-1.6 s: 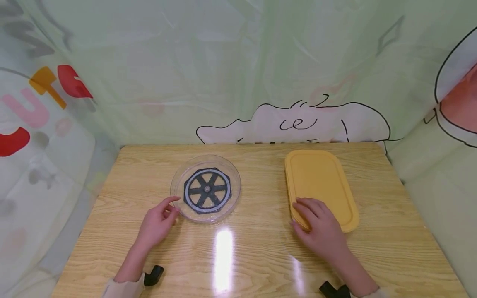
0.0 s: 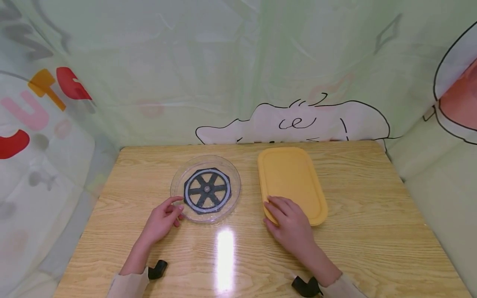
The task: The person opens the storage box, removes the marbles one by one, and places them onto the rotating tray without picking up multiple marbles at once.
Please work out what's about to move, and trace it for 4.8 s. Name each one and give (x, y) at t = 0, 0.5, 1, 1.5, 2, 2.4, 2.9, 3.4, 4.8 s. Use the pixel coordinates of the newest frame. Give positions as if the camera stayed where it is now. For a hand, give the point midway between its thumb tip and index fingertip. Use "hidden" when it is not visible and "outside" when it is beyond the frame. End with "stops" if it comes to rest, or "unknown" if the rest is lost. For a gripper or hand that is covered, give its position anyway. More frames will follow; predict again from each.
yellow box lid: (292, 185) (292, 185) (292, 185) (291, 185) (291, 186) (290, 185) (291, 185) (293, 181) (337, 171)
right hand: (276, 211) (275, 210) (275, 210) (275, 210) (274, 210) (274, 209) (275, 208) (282, 202) (381, 175)

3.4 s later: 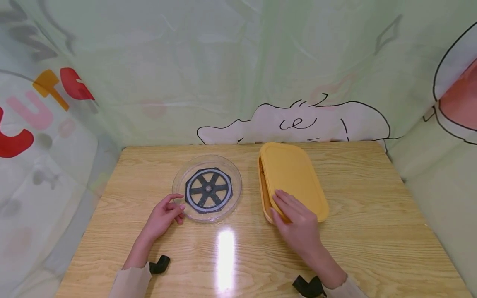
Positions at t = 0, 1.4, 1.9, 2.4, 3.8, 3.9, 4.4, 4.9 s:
yellow box lid: (294, 181) (337, 171) (346, 177) (347, 180) (341, 189) stops
right hand: (283, 202) (380, 175) (395, 182) (399, 190) (386, 195) (383, 192) (350, 171) (312, 158)

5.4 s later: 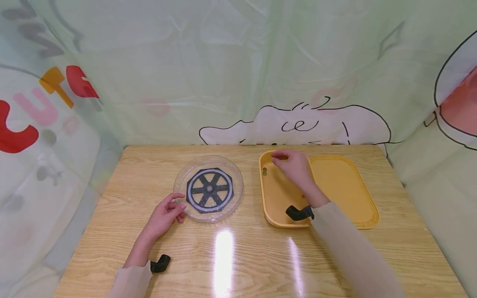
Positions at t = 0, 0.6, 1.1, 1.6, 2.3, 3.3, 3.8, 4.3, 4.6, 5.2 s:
green glass marble: (265, 173) (265, 173) (265, 172) (265, 172) hidden hidden (267, 166) (264, 163) (260, 163) (242, 165)
right hand: (283, 157) (275, 164) (274, 169) (274, 171) (274, 172) (275, 171) (277, 167) (274, 165) (270, 163) (253, 166)

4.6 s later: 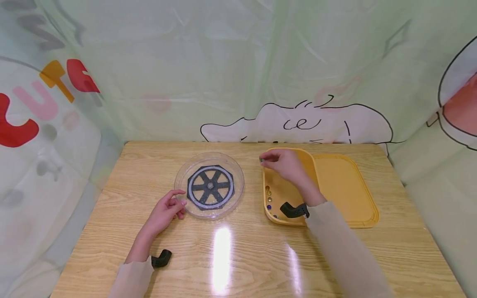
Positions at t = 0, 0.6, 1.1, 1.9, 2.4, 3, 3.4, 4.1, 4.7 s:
green glass marble: (262, 161) (245, 163) (230, 167) (210, 180) (209, 180) (200, 199) (195, 210) stops
right hand: (271, 162) (254, 164) (239, 168) (220, 180) (219, 182) (221, 179) (225, 174) (248, 161) (275, 152)

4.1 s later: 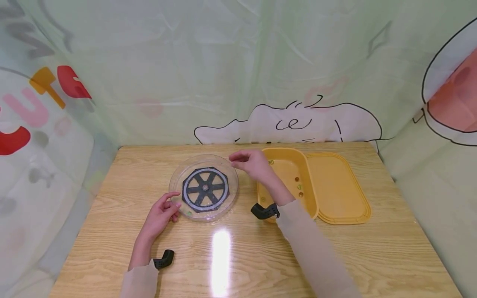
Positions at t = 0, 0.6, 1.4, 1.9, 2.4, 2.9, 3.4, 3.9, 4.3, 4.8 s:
blue glass marble: (261, 175) (261, 175) (261, 175) (261, 173) (260, 174) (260, 174) (263, 170) (269, 163) (268, 161) (256, 164)
right hand: (242, 161) (268, 152) (272, 166) (272, 171) (271, 175) (270, 175) (274, 170) (279, 163) (278, 162) (266, 165)

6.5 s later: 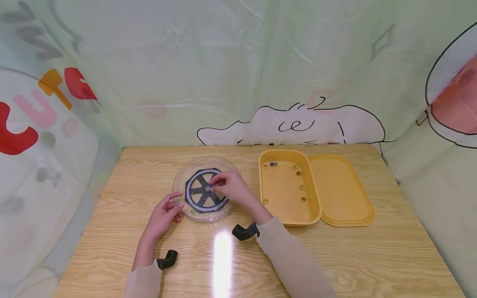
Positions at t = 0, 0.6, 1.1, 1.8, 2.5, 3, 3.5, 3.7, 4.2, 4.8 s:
blue glass marble: (211, 185) (206, 189) (206, 190) (197, 212) stops
right hand: (222, 187) (217, 191) (217, 191) (221, 187) (234, 173) (252, 162) (269, 154) (272, 154) (276, 158) (279, 163)

